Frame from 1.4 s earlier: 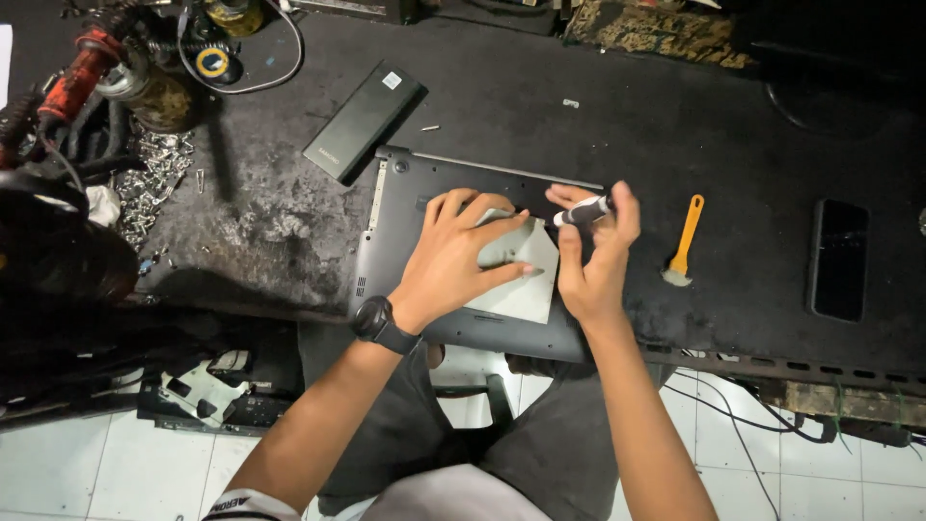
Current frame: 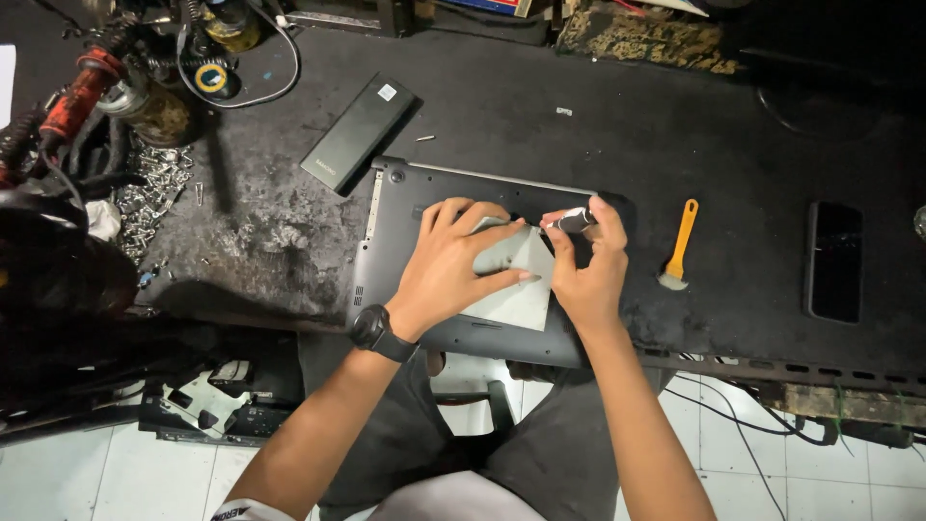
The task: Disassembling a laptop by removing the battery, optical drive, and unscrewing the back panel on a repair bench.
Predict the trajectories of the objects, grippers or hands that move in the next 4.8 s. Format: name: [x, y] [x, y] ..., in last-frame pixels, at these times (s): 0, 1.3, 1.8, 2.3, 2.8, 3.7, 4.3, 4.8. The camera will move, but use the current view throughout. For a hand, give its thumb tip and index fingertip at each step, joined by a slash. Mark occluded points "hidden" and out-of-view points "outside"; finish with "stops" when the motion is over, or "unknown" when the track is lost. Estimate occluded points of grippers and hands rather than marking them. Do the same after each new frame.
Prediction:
black and white screwdriver: [573, 220] [649, 136] [634, 135] [600, 220] [592, 223] [583, 231] [580, 235] [615, 225]
left hand: [525, 276]/[520, 229] [509, 252]/[509, 218] [509, 251]/[507, 220] [511, 256]/[513, 224] [516, 252]/[517, 238] [511, 246]/[511, 244] [510, 246]/[509, 243] [504, 294]/[461, 240]
right hand: [553, 227]/[598, 196] [627, 138]/[693, 109] [612, 140]/[671, 109] [581, 218]/[661, 190] [569, 222]/[649, 192] [558, 229]/[643, 201] [548, 236]/[638, 207] [591, 219]/[680, 209]

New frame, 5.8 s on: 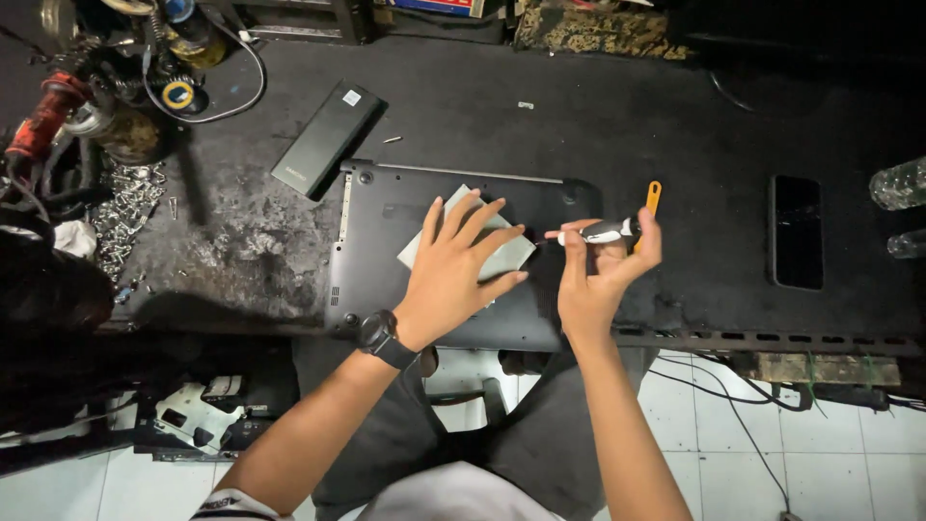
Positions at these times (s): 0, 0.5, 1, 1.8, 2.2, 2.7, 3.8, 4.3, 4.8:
black and white screwdriver: [598, 233] [582, 232] [568, 233] [564, 223] [554, 215] [562, 232] [556, 223] [559, 226] [592, 235]
left hand: [524, 277]/[520, 231] [521, 274]/[518, 236] [520, 274]/[517, 238] [522, 274]/[514, 242] [522, 274]/[514, 240] [520, 276]/[515, 239] [517, 277]/[513, 228] [516, 278]/[494, 212] [515, 278]/[494, 214]
right hand: [575, 232]/[641, 212] [559, 231]/[620, 205] [555, 246]/[602, 205] [533, 238]/[588, 191] [539, 234]/[569, 182] [540, 241]/[586, 202] [537, 241]/[568, 195] [532, 238]/[575, 195] [560, 236]/[638, 211]

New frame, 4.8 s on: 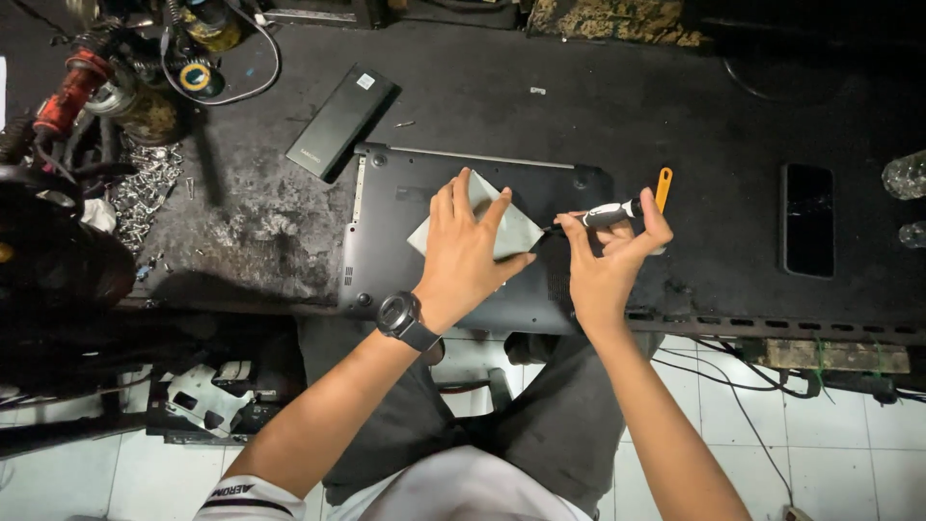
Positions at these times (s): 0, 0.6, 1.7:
black and white screwdriver: [603, 216] [583, 205] [568, 204]
right hand: [571, 217]/[650, 191] [562, 221]/[617, 176] [545, 223]/[583, 176]

